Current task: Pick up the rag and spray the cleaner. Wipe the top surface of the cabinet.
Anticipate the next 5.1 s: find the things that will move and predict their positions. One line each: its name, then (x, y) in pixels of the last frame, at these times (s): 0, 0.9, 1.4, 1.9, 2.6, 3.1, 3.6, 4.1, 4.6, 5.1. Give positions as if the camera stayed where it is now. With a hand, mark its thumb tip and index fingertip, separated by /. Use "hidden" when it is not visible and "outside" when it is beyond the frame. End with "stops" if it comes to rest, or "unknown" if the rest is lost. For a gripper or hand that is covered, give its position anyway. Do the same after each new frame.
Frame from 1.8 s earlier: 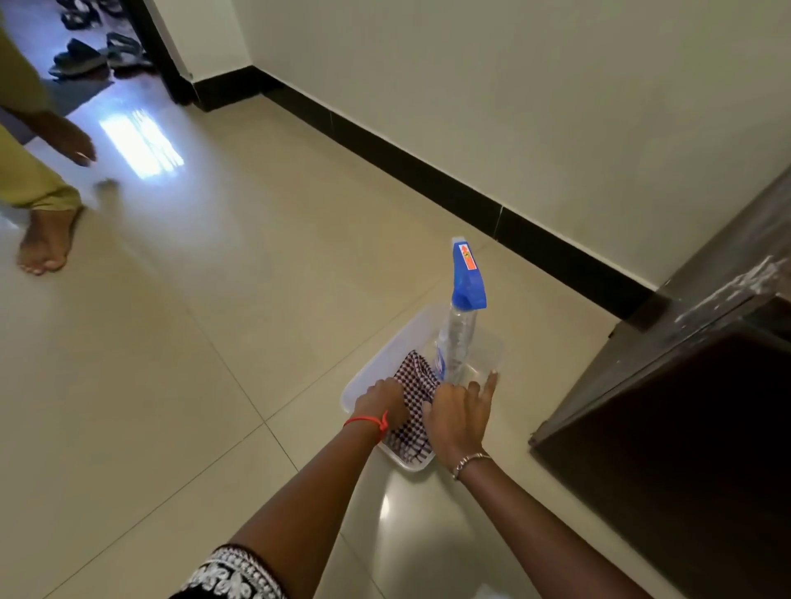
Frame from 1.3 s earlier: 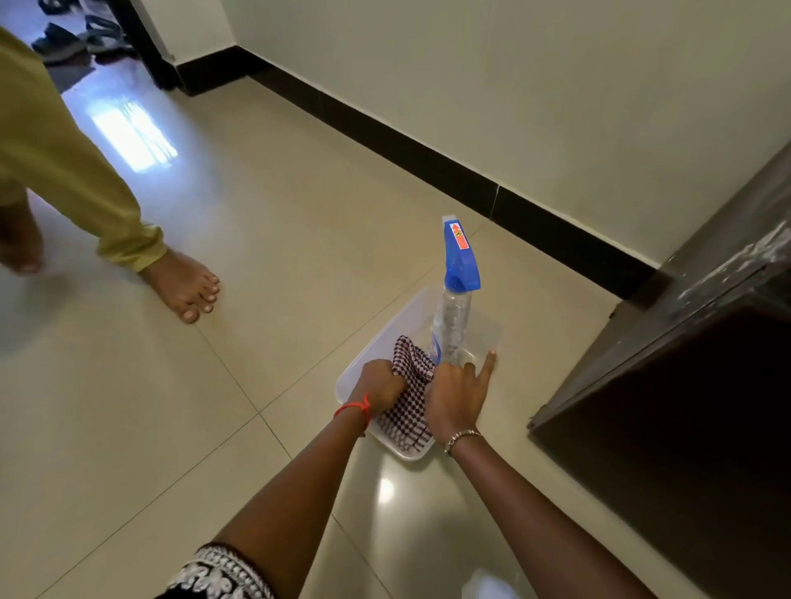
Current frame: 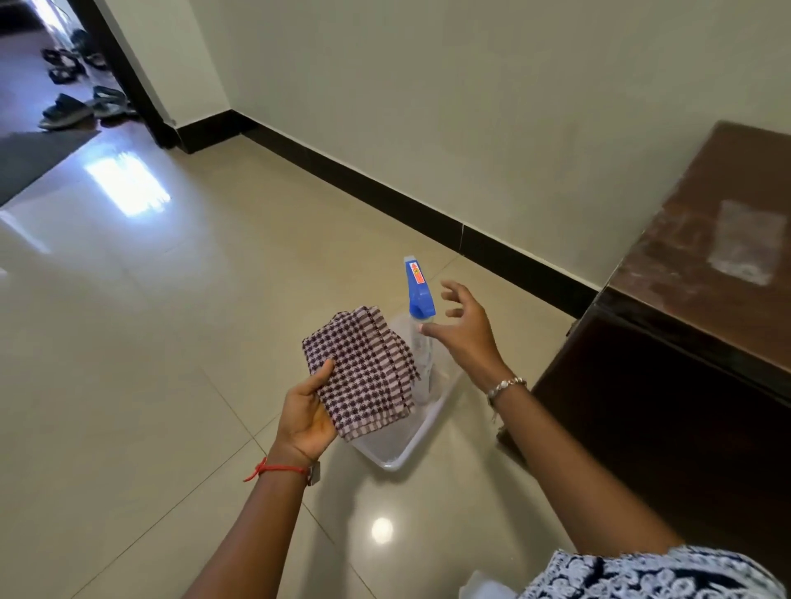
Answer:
checkered rag: (361, 372) (363, 359) (366, 359) (363, 357) (364, 362) (352, 365) (338, 372) (350, 380) (448, 333) (717, 226)
clear spray bottle with blue trigger: (421, 331) (466, 354) (471, 448) (493, 471) (494, 466) (477, 349) (416, 332) (435, 329) stops
left hand: (345, 373)/(367, 357) (317, 335)/(364, 332) (320, 333)/(370, 331) (315, 333)/(362, 327) (313, 337)/(365, 332) (298, 338)/(351, 335) (285, 346)/(337, 344) (328, 374)/(359, 353) (404, 254)/(467, 274) (539, 171)/(559, 201)
right hand: (418, 323)/(441, 282) (414, 287)/(424, 294) (415, 382)/(428, 397) (432, 415)/(445, 427) (440, 394)/(445, 404) (452, 274)/(453, 279) (398, 283)/(403, 288) (418, 345)/(436, 336) (457, 316)/(469, 300) (709, 242)/(687, 207)

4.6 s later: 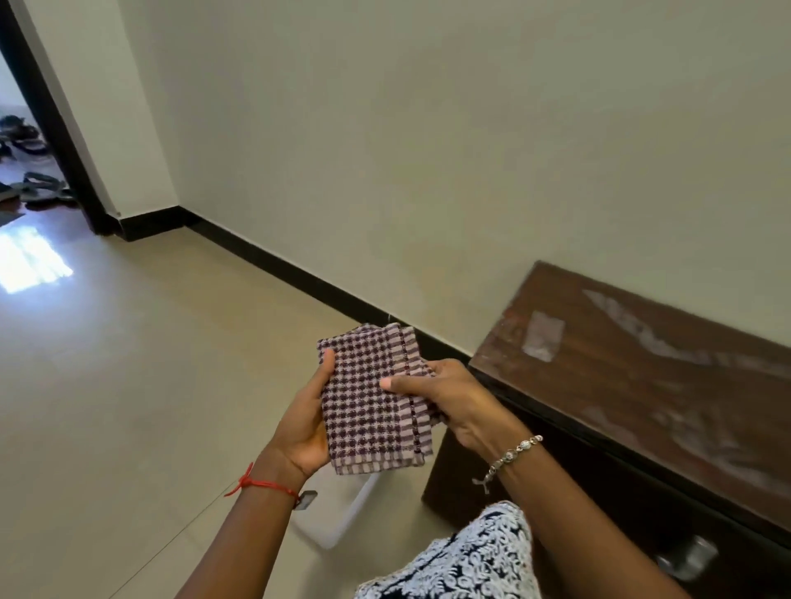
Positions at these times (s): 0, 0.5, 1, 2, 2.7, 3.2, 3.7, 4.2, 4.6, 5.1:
checkered rag: (374, 398) (508, 333) (527, 362) (561, 298) (579, 290) (670, 324) (712, 372) (733, 461) (683, 450) (656, 435)
left hand: (348, 350)/(386, 360) (424, 300)/(441, 313) (461, 304)/(469, 309) (583, 370)/(509, 285) (584, 378)/(514, 286) (585, 380)/(513, 290) (583, 381)/(515, 296) (577, 369)/(512, 299) stops
right hand: (380, 386)/(388, 377) (506, 341)/(497, 322) (479, 348)/(480, 317) (516, 293)/(515, 278) (539, 289)/(540, 269) (631, 323)/(627, 299) (674, 377)/(653, 342) (707, 498)/(665, 428) (652, 485)/(617, 419) (616, 463)/(594, 400)

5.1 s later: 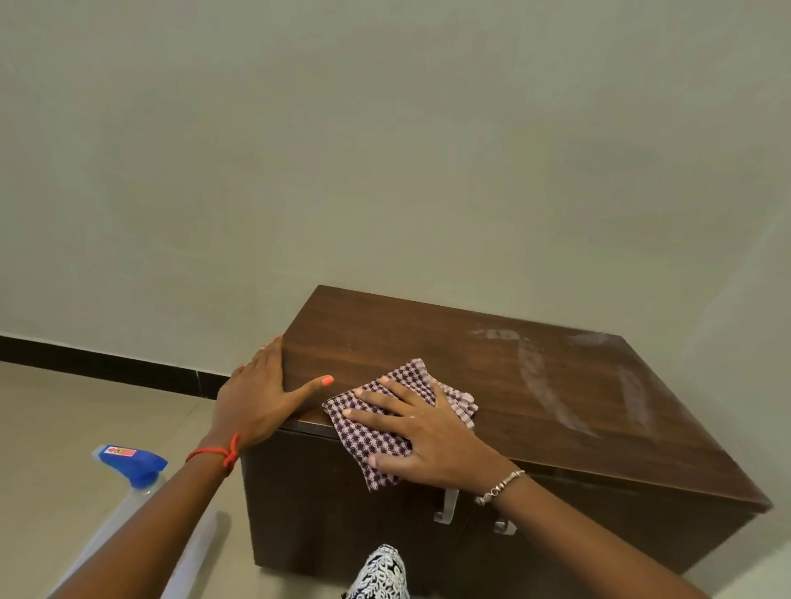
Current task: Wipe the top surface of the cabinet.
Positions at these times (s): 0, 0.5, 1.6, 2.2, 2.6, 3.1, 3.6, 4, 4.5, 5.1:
checkered rag: (393, 417) (502, 402) (490, 341) (488, 324) (543, 334) (584, 341) (608, 347) (617, 349) (633, 376) (669, 449)
left hand: (332, 379)/(282, 332) (427, 427)/(393, 332) (426, 435)/(399, 340) (429, 436)/(403, 341) (431, 442)/(406, 345) (431, 444)/(409, 349) (427, 445)/(406, 354) stops
right hand: (367, 454)/(346, 405) (463, 418)/(453, 383) (457, 343)/(453, 325) (453, 323)/(451, 309) (504, 323)/(508, 312) (541, 328)/(546, 320) (566, 331)/(571, 325) (581, 339)/(584, 331) (602, 374)/(599, 354) (648, 459)/(613, 420)

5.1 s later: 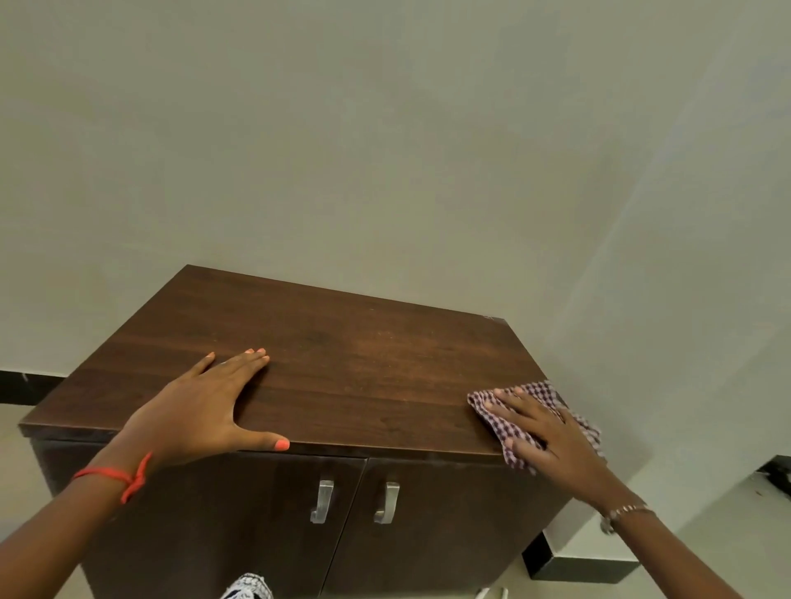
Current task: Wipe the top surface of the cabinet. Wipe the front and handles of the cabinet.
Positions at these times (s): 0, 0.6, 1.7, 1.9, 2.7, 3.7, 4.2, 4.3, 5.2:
checkered rag: (529, 422) (541, 449) (485, 326) (485, 326) (575, 462) (417, 435) (325, 452) (307, 456) (143, 486)
left hand: (286, 443)/(276, 342) (286, 444)/(277, 341) (437, 416)/(425, 346) (466, 454)/(437, 362) (462, 451)/(432, 369) (200, 442)/(207, 355) (90, 341)/(117, 316) unknown
right hand: (511, 434)/(486, 399) (518, 473)/(502, 423) (468, 322)/(468, 315) (477, 321)/(483, 316) (564, 482)/(568, 431) (397, 500)/(358, 454) unknown

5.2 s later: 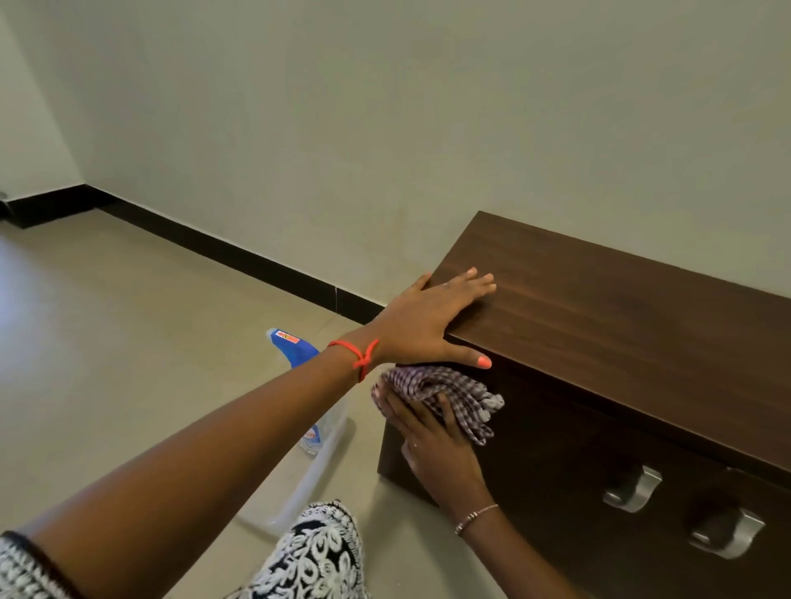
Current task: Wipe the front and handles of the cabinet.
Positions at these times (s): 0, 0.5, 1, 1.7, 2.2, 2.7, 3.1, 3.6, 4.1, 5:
checkered rag: (442, 398) (435, 414) (427, 437) (396, 460) (471, 453) (547, 425) (579, 452) (574, 462) (574, 483) (503, 499)
left hand: (497, 359)/(496, 277) (492, 362)/(504, 292) stops
right hand: (422, 438)/(389, 392) (413, 448)/(381, 405) (423, 475)/(386, 443) (414, 502)/(380, 455) (472, 492)/(436, 461) (497, 451)/(480, 399) (528, 470)/(517, 416) (523, 473)/(542, 416) (533, 505)/(527, 448) (505, 525)/(463, 496)

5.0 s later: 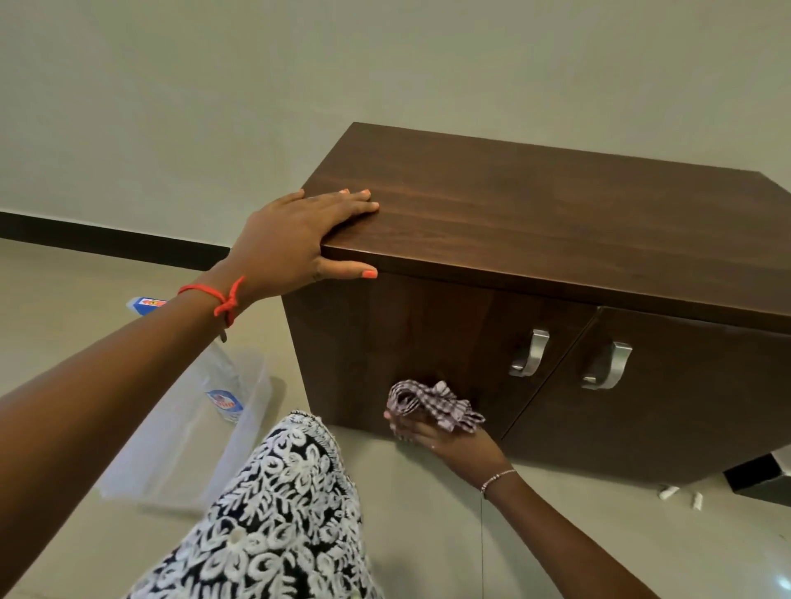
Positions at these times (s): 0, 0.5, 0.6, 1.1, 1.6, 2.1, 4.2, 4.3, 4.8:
checkered rag: (433, 405) (459, 406) (445, 420) (537, 402) (542, 405) (567, 337) (520, 441) (573, 422) (694, 384)
left hand: (379, 270)/(379, 196) (377, 268)/(379, 195) (380, 272)/(379, 196) (388, 274)/(381, 194) (379, 271)/(380, 194) (505, 290)/(515, 189) (543, 305)/(550, 223) stops
right hand: (437, 427)/(395, 414) (463, 425)/(413, 410) (446, 437)/(413, 415) (510, 430)/(485, 390) (540, 397)/(590, 381) (535, 343)/(593, 306) (520, 432)/(563, 434) (572, 416)/(638, 434) (643, 395)/(694, 354)

